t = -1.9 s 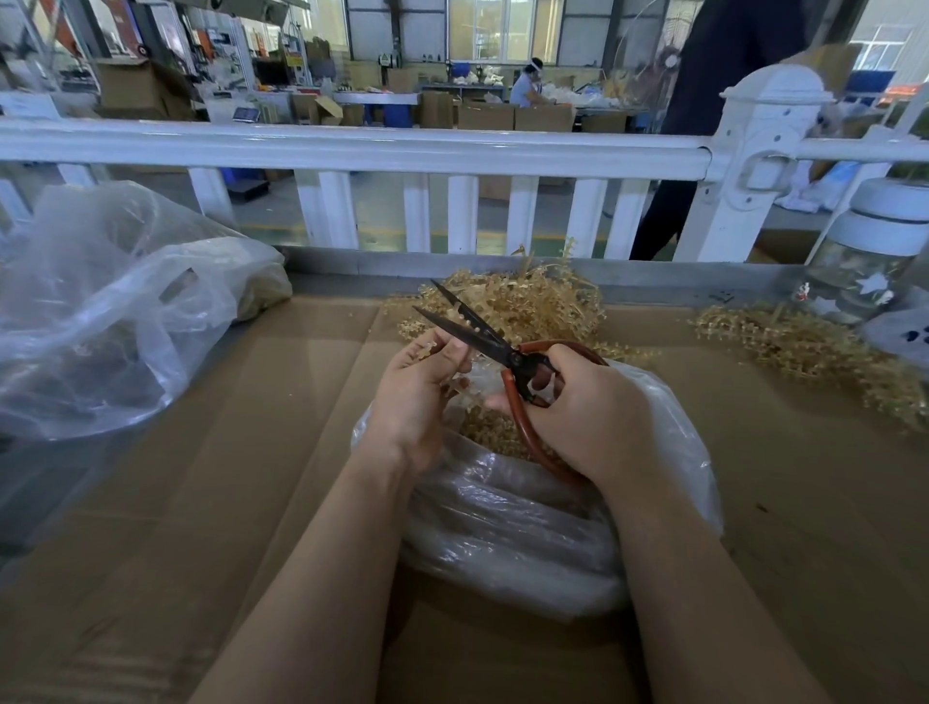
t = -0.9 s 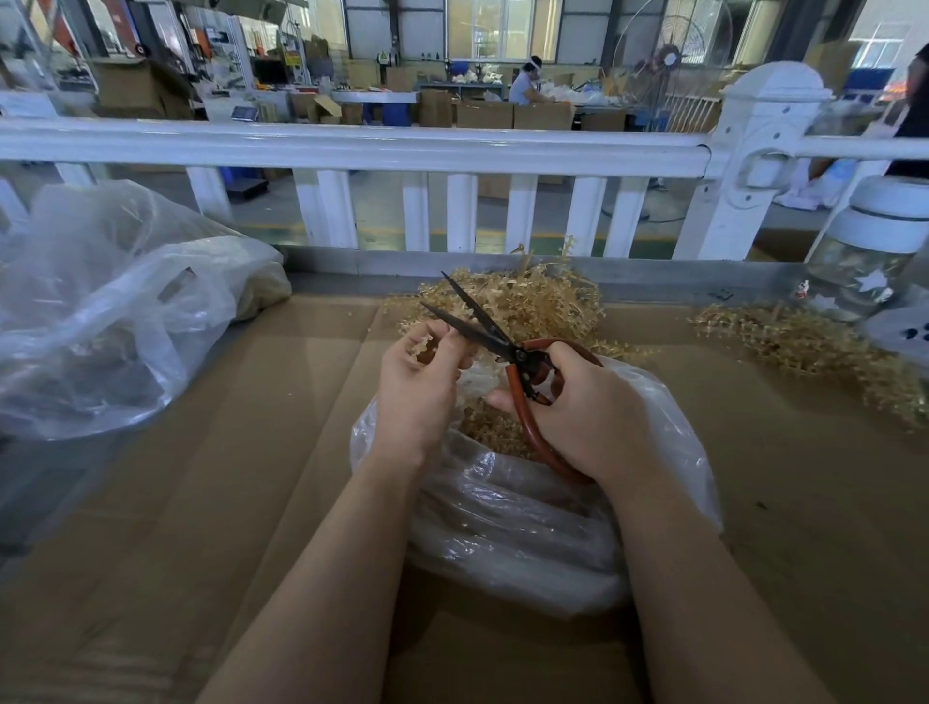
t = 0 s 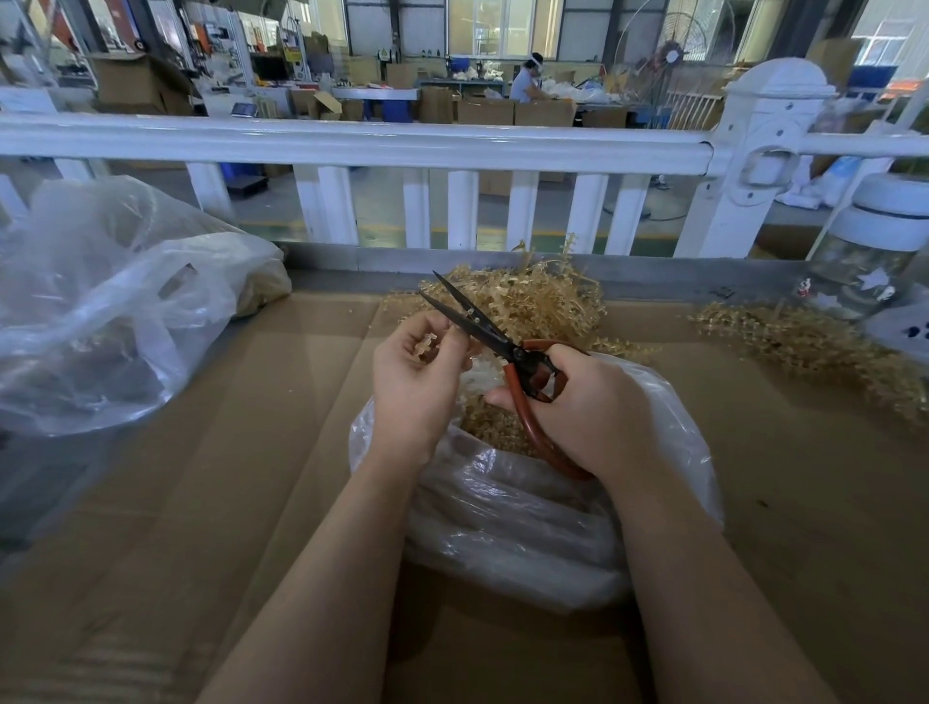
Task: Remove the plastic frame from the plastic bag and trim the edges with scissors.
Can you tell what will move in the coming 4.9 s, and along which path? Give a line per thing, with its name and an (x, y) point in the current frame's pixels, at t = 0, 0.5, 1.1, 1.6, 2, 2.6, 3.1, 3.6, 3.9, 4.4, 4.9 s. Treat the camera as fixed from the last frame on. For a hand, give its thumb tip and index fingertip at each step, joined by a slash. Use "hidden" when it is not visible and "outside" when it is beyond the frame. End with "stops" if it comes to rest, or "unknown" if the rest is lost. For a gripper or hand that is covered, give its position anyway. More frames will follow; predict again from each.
red-handled scissors: (520, 357) (518, 354) (518, 353) (517, 355) (533, 335) (571, 319) (562, 321) (541, 330) (517, 353) stops
golden plastic sprig frame: (449, 341) (449, 341) (451, 341) (448, 343) (472, 342) (493, 346) (494, 338) (461, 318) (436, 305) stops
left hand: (463, 322)/(466, 338) (460, 324)/(467, 338) (463, 322)/(468, 335) (456, 325)/(465, 336) (462, 328)/(472, 333) (508, 364)/(510, 369) (516, 368)/(501, 359) (470, 333)/(465, 324) (459, 330)/(454, 319) stops
right hand: (486, 383)/(513, 359) (481, 383)/(516, 369) (481, 385)/(512, 371) (482, 388)/(507, 366) (503, 365)/(513, 380) (533, 336)/(545, 360) (524, 338)/(533, 360) (506, 350)/(523, 368) (484, 383)/(513, 366) stops

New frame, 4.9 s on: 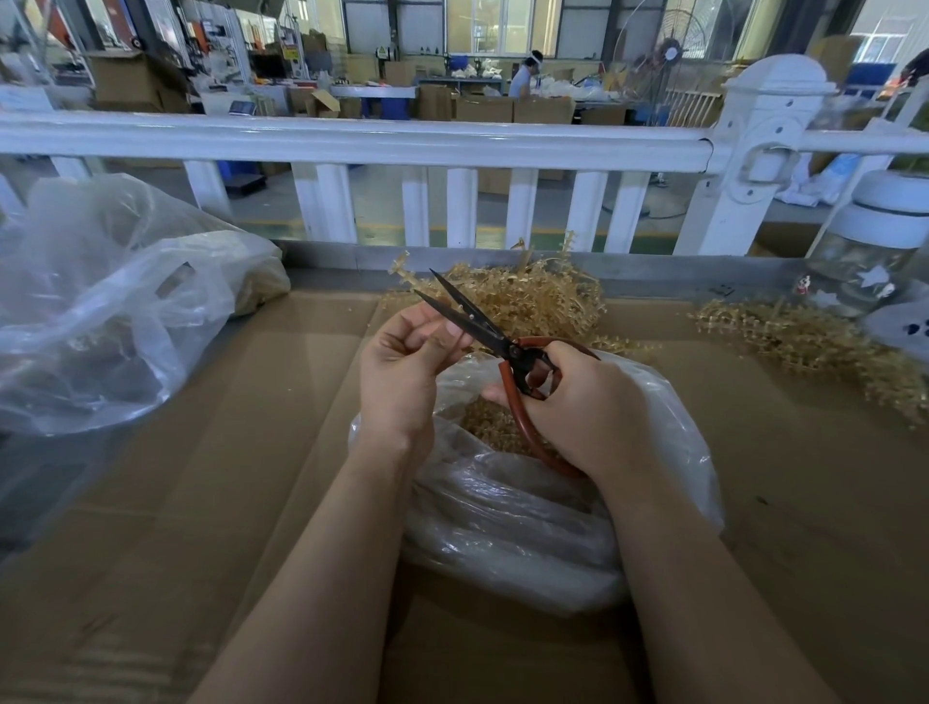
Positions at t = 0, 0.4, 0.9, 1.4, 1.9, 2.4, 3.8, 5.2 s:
red-handled scissors: (515, 354) (516, 353) (519, 351) (520, 350) (529, 336) (531, 333) (513, 352) (516, 353)
golden plastic sprig frame: (431, 300) (437, 298) (449, 302) (449, 301) (482, 337) (492, 348) (443, 315) (415, 311)
left hand: (457, 329)/(454, 314) (456, 331)/(457, 320) (468, 337)/(469, 330) (467, 334)/(469, 329) (494, 351)/(494, 342) (512, 357)/(504, 356) (454, 323)/(456, 332) (422, 315)/(427, 312)
right hand: (485, 382)/(518, 364) (484, 379)/(517, 356) (487, 376)/(525, 361) (488, 374)/(524, 366) (497, 357)/(514, 376) (501, 366)/(508, 370) (481, 377)/(524, 369) (488, 377)/(516, 396)

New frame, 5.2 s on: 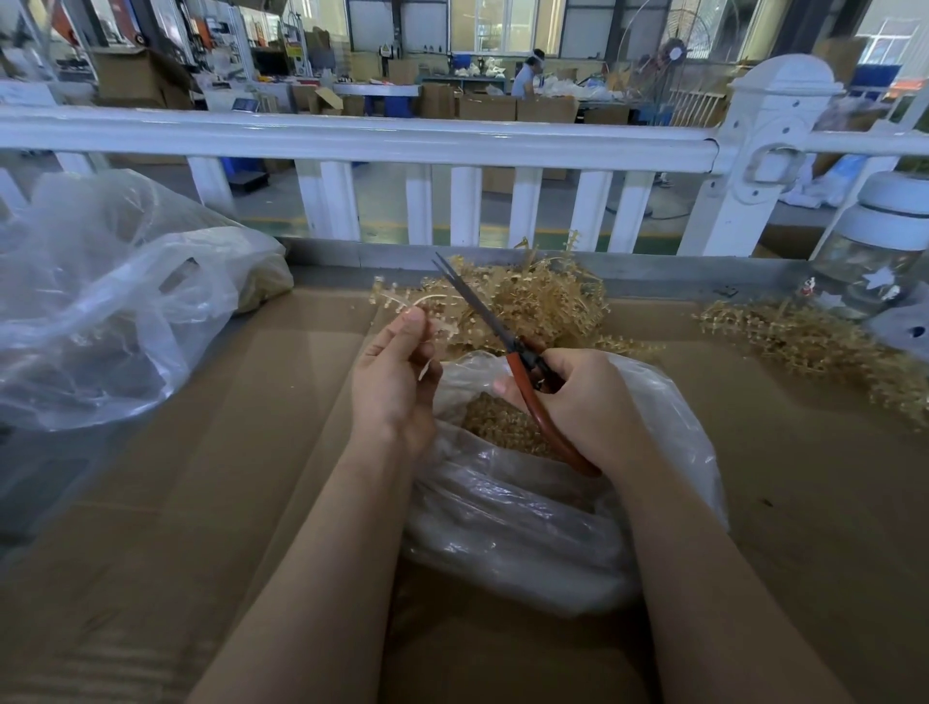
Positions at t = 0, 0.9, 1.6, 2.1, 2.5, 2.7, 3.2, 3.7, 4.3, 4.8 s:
red-handled scissors: (520, 353) (511, 368) (517, 361) (515, 356) (516, 354) (516, 354) (515, 353) (528, 339) (528, 334) (518, 339)
golden plastic sprig frame: (418, 309) (418, 308) (440, 317) (446, 315) (443, 314) (444, 314) (441, 314) (480, 333) (494, 340) (470, 332)
left hand: (426, 313)/(430, 311) (424, 316)/(434, 314) (444, 332)/(456, 336) (452, 327)/(463, 334) (451, 325)/(462, 329) (451, 325)/(462, 329) (450, 322)/(458, 329) (482, 338)/(489, 340) (496, 344)/(491, 347) (474, 336)/(479, 344)
right hand: (491, 377)/(518, 396) (486, 391)/(515, 417) (486, 382)/(514, 366) (488, 377)/(515, 358) (486, 375)/(521, 372) (489, 374)/(519, 369) (486, 382)/(525, 384) (499, 360)/(520, 382) (503, 365)/(512, 373) (483, 371)/(506, 364)

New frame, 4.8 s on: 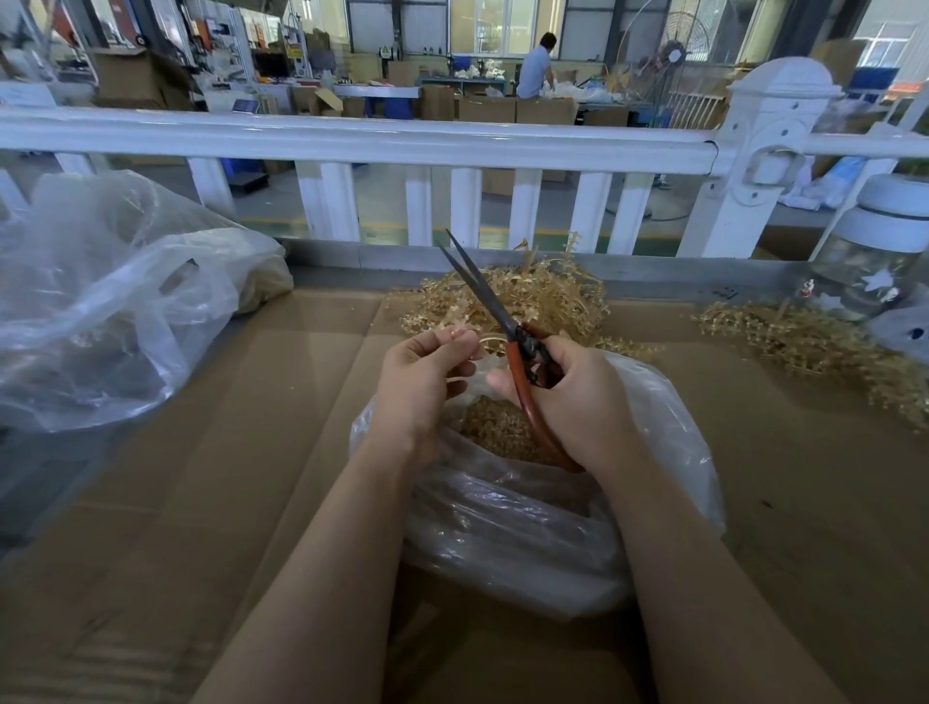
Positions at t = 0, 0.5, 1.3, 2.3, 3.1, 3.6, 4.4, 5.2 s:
red-handled scissors: (520, 340) (517, 358) stops
golden plastic sprig frame: (472, 332) (464, 339) (472, 337) (464, 338) (465, 342) (463, 341) (469, 352) (472, 357)
left hand: (475, 336)/(481, 345) (462, 344)/(463, 347) (471, 344)/(467, 343) (461, 339)/(466, 323) (458, 334)/(478, 326) (456, 332)/(473, 331) (461, 323)/(479, 328) (458, 333)/(475, 348)

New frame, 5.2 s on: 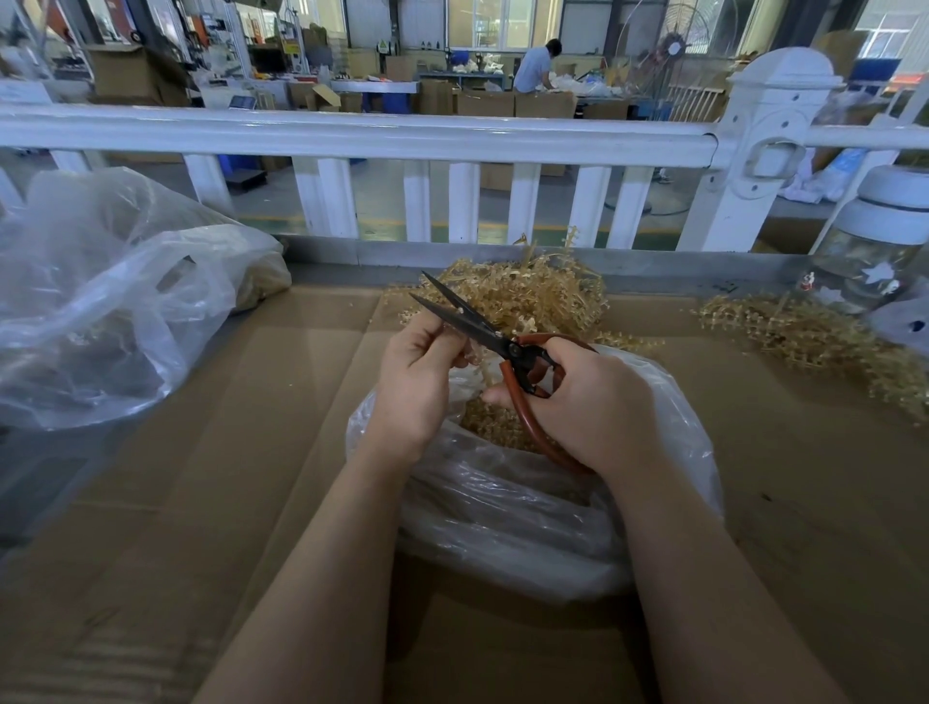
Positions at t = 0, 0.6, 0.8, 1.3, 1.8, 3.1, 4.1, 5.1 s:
red-handled scissors: (515, 351) (516, 352) (516, 352) (512, 349) (544, 319) (514, 352) stops
golden plastic sprig frame: (470, 353) (475, 358) (475, 358) (475, 350) (490, 361) (402, 333) (395, 311) (415, 309)
left hand: (456, 329)/(473, 343) (467, 336)/(477, 353) (464, 336)/(476, 347) (462, 326)/(471, 344) (480, 375)/(482, 380) (458, 333)/(464, 321) (468, 331)/(473, 335) (469, 342)/(476, 349)
right hand: (485, 382)/(512, 351) (482, 382)/(516, 365) (481, 384)/(518, 370) (488, 373)/(502, 382) (519, 344)/(529, 352) (482, 384)/(513, 363) stops

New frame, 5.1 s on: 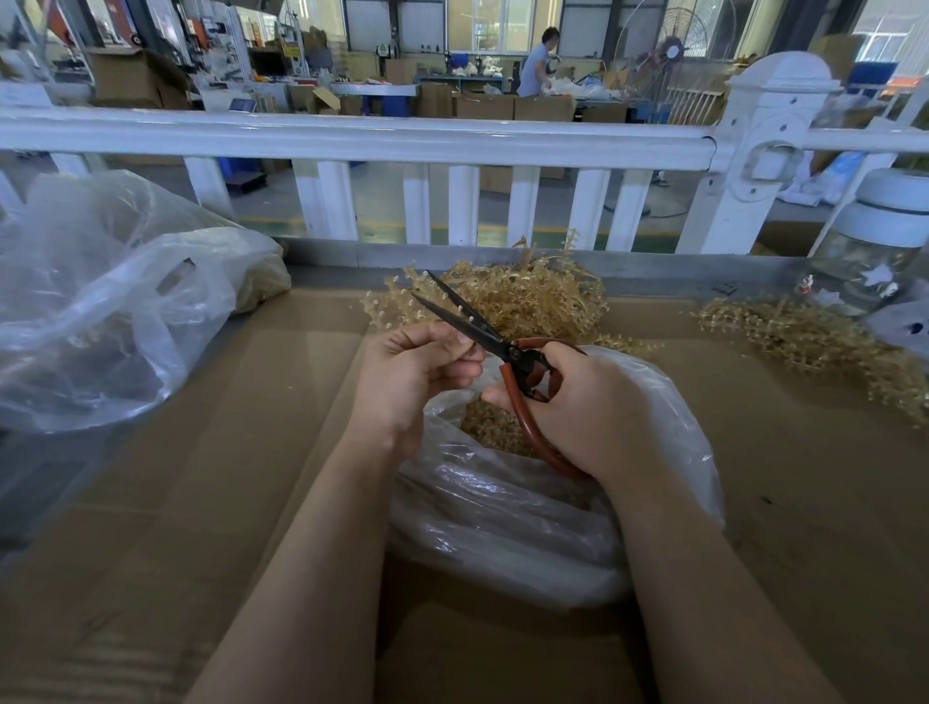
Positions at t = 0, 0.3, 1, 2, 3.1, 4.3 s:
red-handled scissors: (514, 356) (516, 355) (513, 357) (513, 357) (512, 355) (541, 326)
golden plastic sprig frame: (415, 311) (411, 312) (407, 308) (383, 308) (388, 305) (483, 351)
left hand: (468, 343)/(476, 351) (468, 344)/(477, 346) (455, 323)/(460, 326) (446, 320)/(448, 316) (448, 318)/(446, 315) (506, 350)/(506, 370)
right hand: (484, 383)/(516, 367) (487, 381)/(518, 365) (480, 388)/(528, 401) (483, 378)/(508, 364) (476, 387)/(515, 388) (513, 356)/(521, 368)

